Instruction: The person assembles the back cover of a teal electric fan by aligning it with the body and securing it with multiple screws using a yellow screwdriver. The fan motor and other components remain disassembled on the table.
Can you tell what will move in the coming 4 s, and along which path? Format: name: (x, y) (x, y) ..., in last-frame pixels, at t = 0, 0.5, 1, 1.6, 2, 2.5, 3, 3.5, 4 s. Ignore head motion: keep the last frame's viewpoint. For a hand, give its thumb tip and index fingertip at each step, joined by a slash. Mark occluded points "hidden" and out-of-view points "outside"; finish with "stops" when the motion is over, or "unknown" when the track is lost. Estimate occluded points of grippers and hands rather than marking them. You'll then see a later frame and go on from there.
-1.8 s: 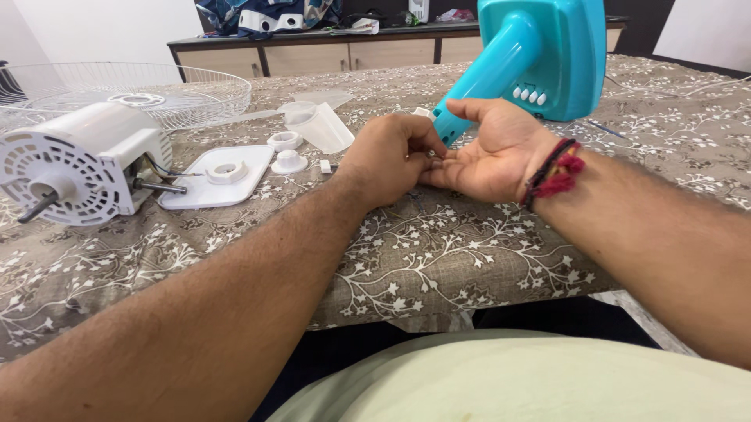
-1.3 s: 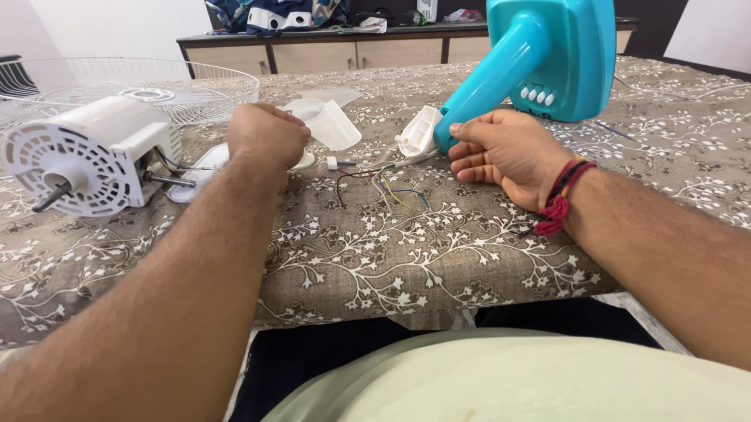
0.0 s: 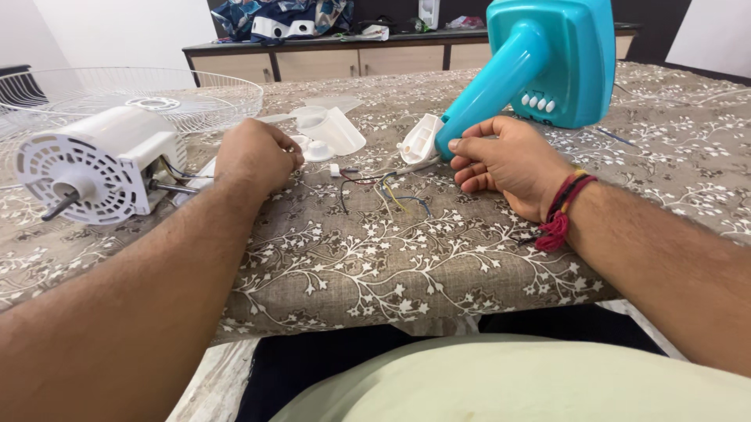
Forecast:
left hand: (301, 162)/(299, 156) (323, 164)/(324, 155) (300, 180)/(310, 161) (317, 166)/(314, 152) (344, 165)/(345, 157) (326, 178)/(325, 163) (346, 174)/(344, 151) (347, 171)/(332, 146) (542, 107)/(546, 112)
right hand: (452, 143)/(460, 146) (452, 147)/(459, 147) (454, 147)/(459, 149) (449, 150)/(456, 156) (470, 142)/(472, 146) (468, 153)/(468, 152) stops

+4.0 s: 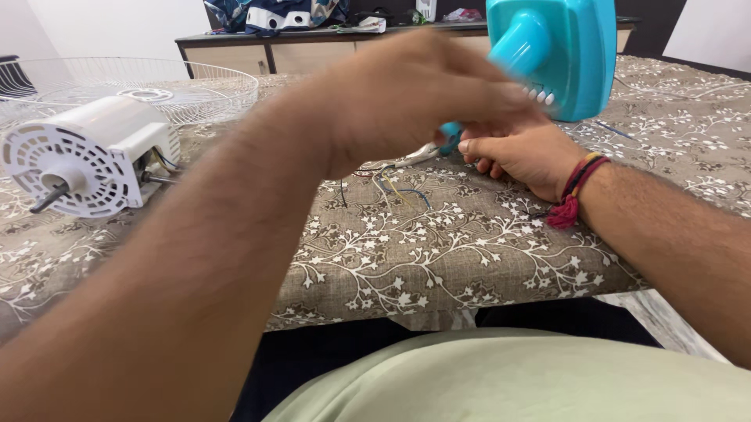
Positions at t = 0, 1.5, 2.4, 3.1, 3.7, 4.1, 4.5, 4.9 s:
teal fan base with neck: (546, 56) (546, 56) (546, 56) (546, 56) (547, 41) (548, 19) (528, 23) (536, 39)
white plastic neck joint: (421, 152) (405, 102) (237, 140) (243, 132) (248, 125) stops
left hand: (538, 99)/(541, 104) (431, 126)/(405, 127) (235, 116)/(225, 124) (266, 105)/(236, 106) (474, 150)/(430, 130) (442, 123)/(422, 123) (427, 120)/(412, 129) (429, 135)/(416, 128)
right hand: (465, 147)/(463, 139) (428, 101)/(414, 70) (463, 151)/(457, 124) (464, 151)/(459, 125) (475, 143)/(479, 130) (501, 118)/(499, 105) (513, 123)/(520, 103) (511, 121)/(524, 95)

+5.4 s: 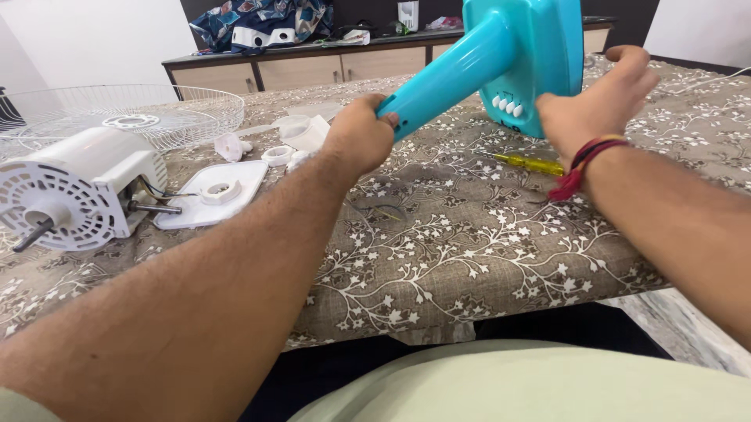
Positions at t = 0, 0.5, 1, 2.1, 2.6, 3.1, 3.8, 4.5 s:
teal fan base with neck: (502, 56) (518, 54) (519, 62) (485, 91) (477, 93) (472, 92) (449, 83) (452, 80)
white power cord: hidden (650, 39) (650, 39) (650, 39) (649, 143) (574, 165) (618, 138) (602, 203)
left hand: (395, 116)/(387, 102) (407, 152)/(390, 123) (444, 104)/(426, 136) (431, 165)/(396, 131) (427, 164)/(392, 136) (424, 163)/(389, 137) (417, 147)/(384, 134) (416, 147)/(383, 140)
right hand: (550, 97)/(620, 50) (531, 103)/(550, 85) (519, 122)/(537, 102) (594, 123)/(624, 86) (637, 134)/(667, 160) (542, 128)/(545, 161) (612, 144)/(632, 156) (628, 193)/(627, 201)

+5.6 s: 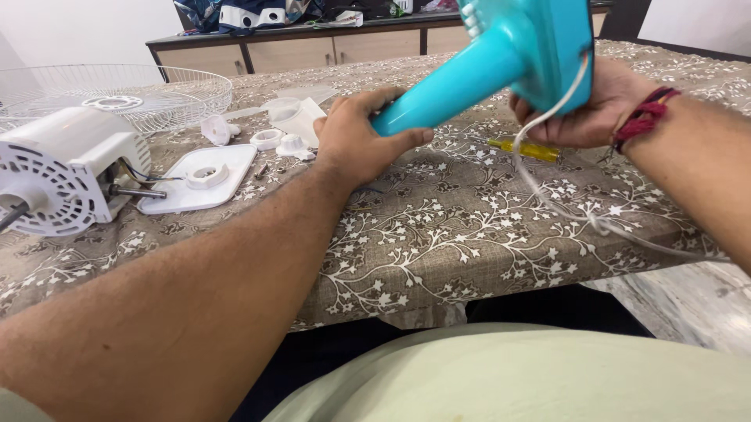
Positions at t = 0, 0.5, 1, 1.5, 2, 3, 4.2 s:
teal fan base with neck: (510, 56) (511, 36) (477, 55) (453, 70) (459, 71) (458, 67) (453, 61)
yellow screwdriver: (523, 149) (523, 149) (523, 149) (519, 141) (541, 115) (509, 174) (462, 154)
left hand: (426, 144)/(398, 96) (418, 94)/(414, 75) (449, 60)/(427, 59) (415, 93)/(387, 73) (415, 135)/(416, 105) (422, 131)/(406, 114) (417, 125)/(401, 115)
right hand: (540, 36)/(505, 78) (565, 37)/(530, 45) (507, 76)/(500, 80) (530, 148)/(535, 140) (538, 115)/(525, 120) (496, 158)/(494, 170) (468, 149)/(464, 161)

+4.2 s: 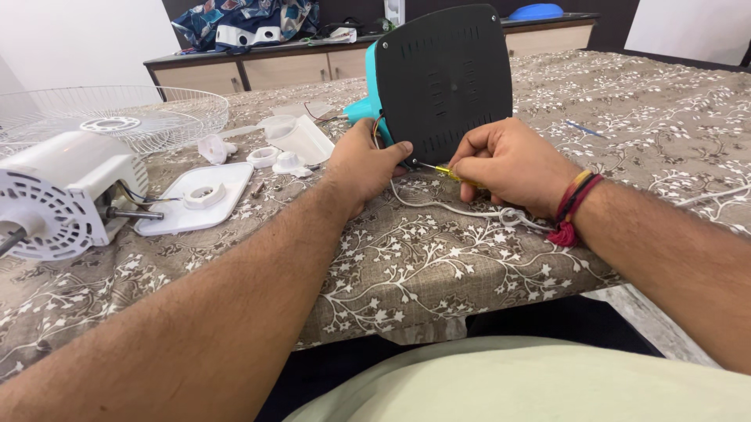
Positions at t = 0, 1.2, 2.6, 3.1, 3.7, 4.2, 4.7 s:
yellow screwdriver: (451, 173) (460, 161) (443, 166) (445, 163) (452, 155) (464, 145) (458, 160)
left hand: (407, 145)/(392, 135) (407, 140)/(388, 134) (383, 127)/(343, 99) (403, 141)/(376, 127) (405, 140)/(380, 130) (401, 134)/(391, 132) (411, 128)/(378, 133)
right hand: (457, 168)/(453, 179) (455, 153)/(454, 179) (455, 158)/(458, 159) (452, 153)/(458, 161) (437, 155)/(453, 147) (441, 144)/(460, 151) (444, 160)/(449, 149)

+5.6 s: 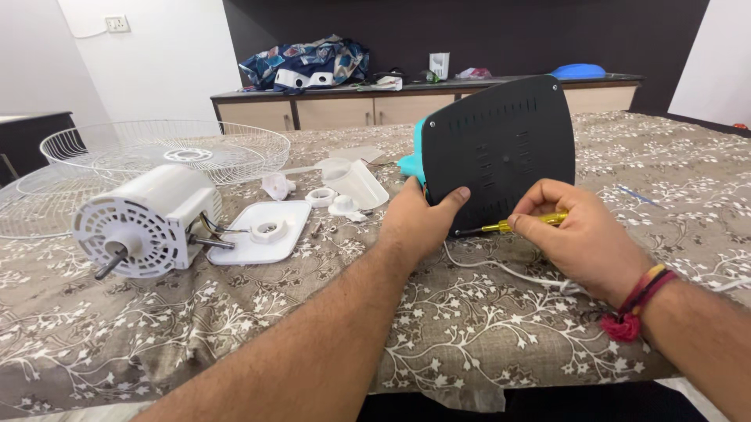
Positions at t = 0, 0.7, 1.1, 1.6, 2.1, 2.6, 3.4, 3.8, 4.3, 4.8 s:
yellow screwdriver: (516, 224) (516, 227) (523, 224) (532, 219) (528, 223) (530, 211) (517, 218) (526, 209) (527, 227) (526, 230)
left hand: (466, 193)/(433, 184) (471, 197)/(433, 195) (468, 195)/(434, 197) (469, 230)/(438, 199) (462, 237)/(443, 207) stops
right hand: (513, 218)/(515, 222) (499, 231)/(512, 235) (513, 219)/(509, 227) (523, 222)/(517, 219) (521, 214)/(506, 218) (528, 215)/(517, 210) (517, 219)/(505, 214) (525, 206)/(514, 205) (523, 221)/(520, 227) (519, 224)/(518, 222)

